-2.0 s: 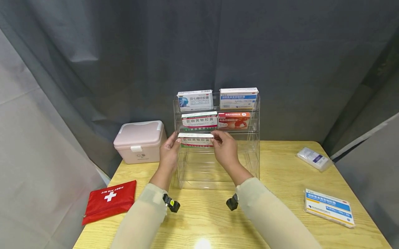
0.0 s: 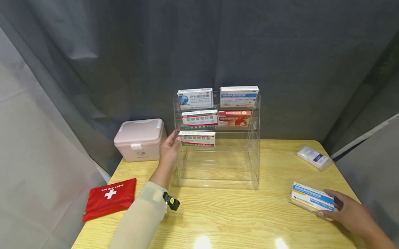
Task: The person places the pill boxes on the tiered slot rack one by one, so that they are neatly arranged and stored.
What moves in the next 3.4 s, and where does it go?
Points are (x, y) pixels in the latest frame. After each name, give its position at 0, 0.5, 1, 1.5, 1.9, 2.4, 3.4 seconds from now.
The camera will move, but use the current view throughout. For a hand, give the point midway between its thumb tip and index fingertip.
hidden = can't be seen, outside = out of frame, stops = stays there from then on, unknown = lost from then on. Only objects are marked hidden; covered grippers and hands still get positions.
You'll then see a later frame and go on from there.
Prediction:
white pill box with blue and yellow stripes: (313, 199) (295, 192) (300, 184) (298, 164) (264, 132) (236, 129) (234, 138)
right hand: (323, 199) (307, 186) (319, 182) (318, 171) (288, 142) (259, 133) (253, 135)

